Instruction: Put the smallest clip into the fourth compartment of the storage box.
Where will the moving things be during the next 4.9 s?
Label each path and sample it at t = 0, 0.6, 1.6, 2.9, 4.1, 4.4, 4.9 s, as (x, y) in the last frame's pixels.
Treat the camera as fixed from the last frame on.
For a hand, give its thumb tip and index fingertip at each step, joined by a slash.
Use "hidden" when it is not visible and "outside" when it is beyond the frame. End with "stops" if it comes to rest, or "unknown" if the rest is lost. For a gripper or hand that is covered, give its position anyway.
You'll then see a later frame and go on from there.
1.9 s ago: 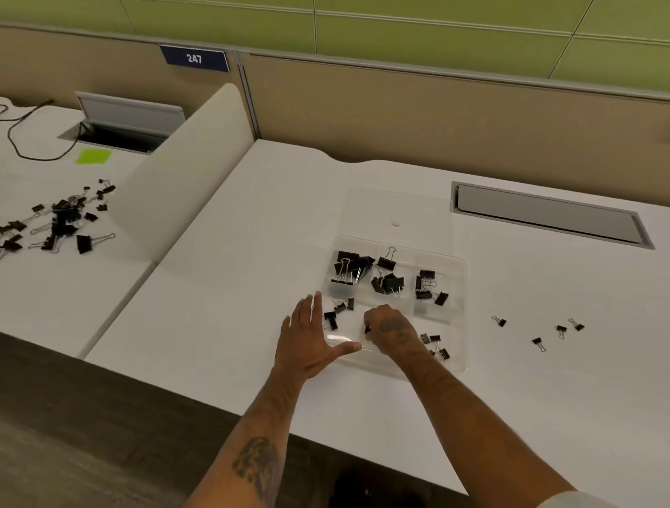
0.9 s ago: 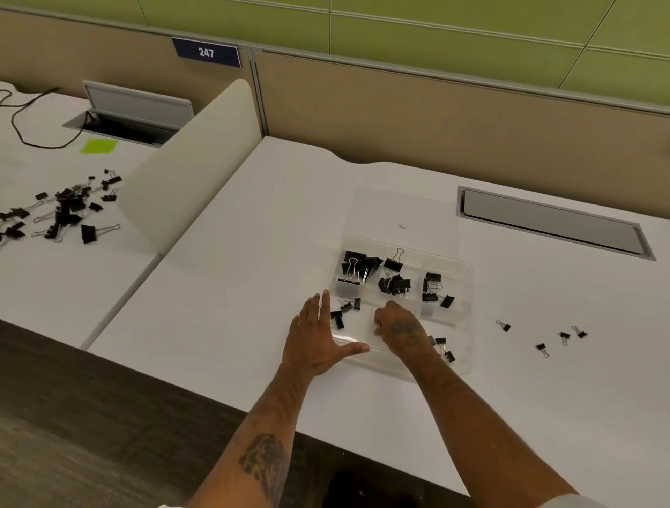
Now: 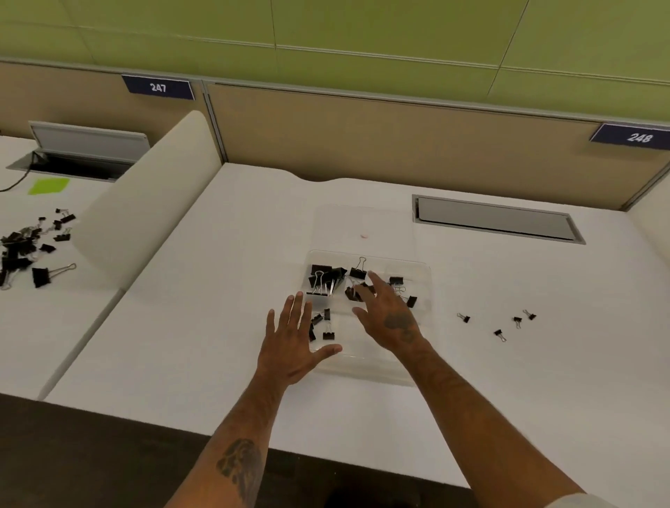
small black binder clip: (465, 318) (465, 318) hidden (352, 318) (352, 328) stops
small black binder clip: (498, 334) hidden (510, 340) (377, 308) (364, 339) stops
small black binder clip: (517, 320) (517, 320) (517, 320) (517, 320) (517, 320) (517, 320) (499, 313)
left hand: (338, 345)/(306, 298) (465, 332)/(443, 285) (451, 339)/(464, 333) (360, 317)/(358, 309) (531, 323)/(510, 290) (528, 331)/(521, 301) (517, 326)/(517, 324)
right hand: (357, 309)/(359, 286) (497, 338)/(500, 328) (523, 342)/(511, 334) (376, 310)/(371, 304) (547, 325)/(539, 318) (542, 334)/(534, 315) (552, 349)/(549, 344)

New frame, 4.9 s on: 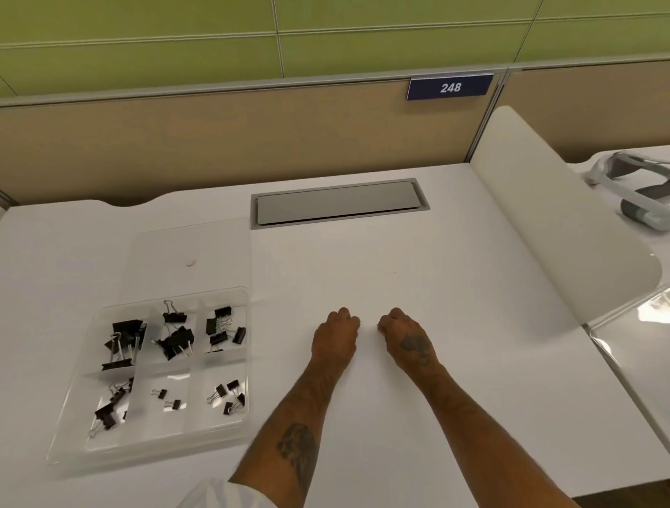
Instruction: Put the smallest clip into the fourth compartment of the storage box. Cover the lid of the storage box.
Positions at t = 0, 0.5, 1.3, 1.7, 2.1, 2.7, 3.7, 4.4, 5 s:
clear plastic box lid: (191, 261) (191, 261) (191, 261) (191, 261) (191, 261) (191, 261) (157, 229) (161, 297) (177, 357)
small black binder clip: (331, 319) (303, 320) (159, 408) stops
small black binder clip: (357, 313) (340, 316) (175, 364) (183, 369) (190, 374) stops
left hand: (348, 330)/(352, 325) (295, 326)/(300, 316) (127, 403)/(117, 370) (113, 403)/(90, 360) (124, 363)/(101, 323) (134, 282)/(119, 260) (15, 226)/(67, 235) (49, 317)/(48, 290) (79, 368)/(70, 340)
right hand: (390, 341)/(385, 337) (342, 322)/(333, 316) (146, 381)/(150, 377) (136, 396)/(155, 350) (158, 349)/(178, 303) (202, 266)/(232, 253) (228, 198)/(228, 217) (202, 277)/(228, 265) (237, 332)/(243, 315)

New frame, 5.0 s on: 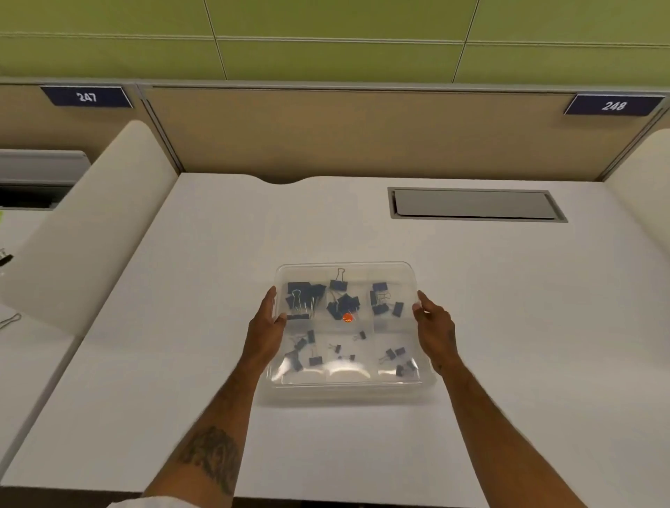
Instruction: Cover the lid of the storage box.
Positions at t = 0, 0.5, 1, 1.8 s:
left hand: (284, 312)/(274, 288) (275, 311)/(276, 332) (273, 303)/(278, 309) (286, 261)/(291, 278)
right hand: (420, 304)/(419, 291) (424, 309)/(423, 302) (425, 296)/(422, 299) (415, 262)/(412, 275)

